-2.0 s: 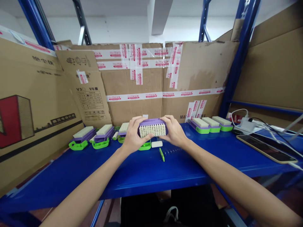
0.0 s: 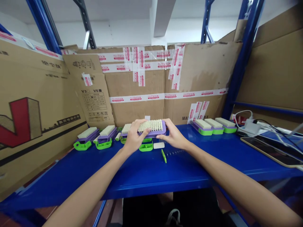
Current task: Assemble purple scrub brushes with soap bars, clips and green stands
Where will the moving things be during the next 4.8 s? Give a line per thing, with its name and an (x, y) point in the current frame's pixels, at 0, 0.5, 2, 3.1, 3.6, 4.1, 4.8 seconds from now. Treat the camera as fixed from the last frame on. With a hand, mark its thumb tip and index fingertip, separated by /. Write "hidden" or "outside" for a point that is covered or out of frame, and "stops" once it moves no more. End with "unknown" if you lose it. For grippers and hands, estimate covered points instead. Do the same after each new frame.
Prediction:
left hand: (150, 128)/(148, 122) (156, 135)/(151, 122) (152, 128)/(153, 124) (154, 132)/(151, 121) (153, 131)/(151, 122) (155, 134)/(151, 120) (156, 134)/(150, 121)
right hand: (156, 137)/(158, 123) (155, 140)/(157, 122) (159, 131)/(161, 118) (162, 128)/(163, 126) (162, 129)/(163, 128) (163, 128)/(162, 128) (160, 132)/(160, 132)

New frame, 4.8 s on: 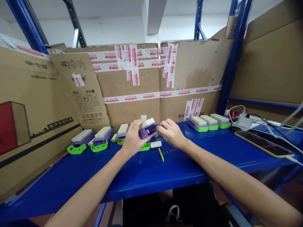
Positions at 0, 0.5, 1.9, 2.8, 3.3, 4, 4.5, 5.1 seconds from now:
purple scrub brush with white bristles: (148, 129) (146, 126) (133, 123) (131, 120) (134, 121) stops
green plastic brush stand: (144, 147) (144, 147) (144, 147) (144, 147) (144, 147) (142, 149) (143, 141) (151, 131)
left hand: (152, 134)/(146, 121) (150, 132)/(141, 119) (133, 119)/(127, 118) (138, 122)/(123, 115) (140, 123)/(125, 115) (141, 123)/(127, 113) stops
right hand: (156, 131)/(156, 131) (156, 129)/(155, 121) (152, 136)/(153, 136) (149, 146)/(147, 145) (149, 146)/(147, 146) (149, 147)/(148, 148) (150, 140)/(149, 142) (155, 133)/(155, 134)

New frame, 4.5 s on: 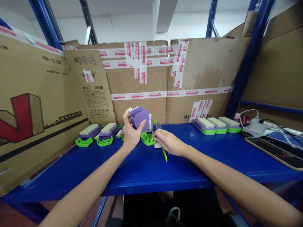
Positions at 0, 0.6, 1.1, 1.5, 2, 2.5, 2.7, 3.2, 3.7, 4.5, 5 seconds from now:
purple scrub brush with white bristles: (139, 119) (141, 119) (143, 119) (146, 121) (146, 122) (147, 121) (147, 121) (147, 122) (148, 122) stops
green plastic brush stand: (148, 139) (156, 130) (163, 126) (165, 125) (167, 125) (168, 125) (169, 125) (167, 128) stops
left hand: (146, 121)/(131, 109) (147, 122)/(133, 109) (147, 123)/(136, 109) (149, 124)/(140, 111) (150, 125)/(141, 112) (150, 125)/(141, 112) (150, 125)/(141, 112) (151, 126)/(142, 114) (152, 126)/(142, 114) (152, 128)/(148, 115) (153, 128)/(148, 115)
right hand: (155, 139)/(153, 140) (159, 132)/(160, 133) (164, 125)/(164, 125) (166, 124)/(166, 124) (167, 123)/(168, 123) (167, 123)/(168, 124) (168, 123)/(168, 124) (166, 122)/(166, 127) stops

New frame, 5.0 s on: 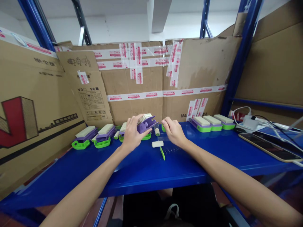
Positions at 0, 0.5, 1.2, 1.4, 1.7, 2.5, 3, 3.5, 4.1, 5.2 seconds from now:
green plastic brush stand: (164, 127) (163, 127) (168, 123) (168, 123) (169, 122) (170, 120) (166, 119) (165, 122) (164, 123) (163, 120)
left hand: (150, 128)/(144, 115) (149, 128)/(145, 115) (148, 127)/(138, 113) (148, 127)/(138, 112) (149, 127)/(140, 113) (151, 129)/(142, 114) (149, 128)/(146, 116) (150, 129)/(149, 116) (151, 130)/(148, 117) (148, 130)/(145, 115)
right hand: (162, 121)/(163, 126) (162, 121)/(162, 126) (163, 120)/(164, 120) (161, 121)/(166, 116) (162, 124)/(169, 114) (162, 121)/(168, 115) (162, 121)/(165, 118) (160, 124)/(164, 123) (159, 125)/(163, 119) (158, 126)/(164, 113)

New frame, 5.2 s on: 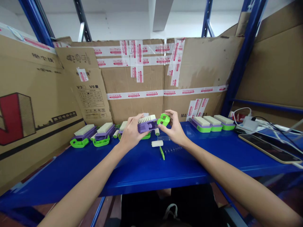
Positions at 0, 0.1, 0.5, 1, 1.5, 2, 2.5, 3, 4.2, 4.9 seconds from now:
green plastic brush stand: (164, 120) (164, 120) (162, 120) (161, 121) (159, 124) (159, 125) (160, 128) (160, 129) stops
left hand: (148, 129)/(145, 114) (148, 129)/(146, 117) (149, 130)/(146, 119) (149, 129)/(146, 118) (147, 128)/(145, 119) (147, 130)/(147, 118) (149, 131)/(150, 120) (150, 132)/(151, 121) stops
right hand: (158, 126)/(165, 113) (158, 126)/(165, 113) (158, 125)/(161, 113) (158, 124)/(162, 117) (156, 127)/(159, 119) (155, 129)/(158, 119) (153, 133)/(156, 121) (153, 132)/(157, 122) (152, 133)/(157, 122) (151, 136)/(156, 124)

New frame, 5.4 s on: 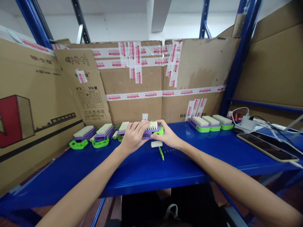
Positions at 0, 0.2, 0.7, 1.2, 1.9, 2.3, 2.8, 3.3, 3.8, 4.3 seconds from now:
green plastic brush stand: (159, 131) (159, 132) (159, 131) (163, 126) (163, 130) stops
left hand: (153, 136)/(151, 124) (152, 136)/(151, 124) (152, 134)/(151, 123) (148, 127)/(141, 115) (148, 129)/(142, 120) (150, 129)/(143, 120) (150, 129)/(142, 119) (149, 128)/(142, 120) (147, 125)/(144, 122) (148, 126)/(145, 123)
right hand: (150, 137)/(155, 125) (150, 137)/(154, 125) (150, 136)/(155, 126) (155, 127)/(159, 122) (154, 133)/(160, 119) (154, 133)/(160, 118) (154, 134)/(160, 117) (154, 134)/(159, 118) (154, 132)/(158, 122) (154, 132)/(158, 124)

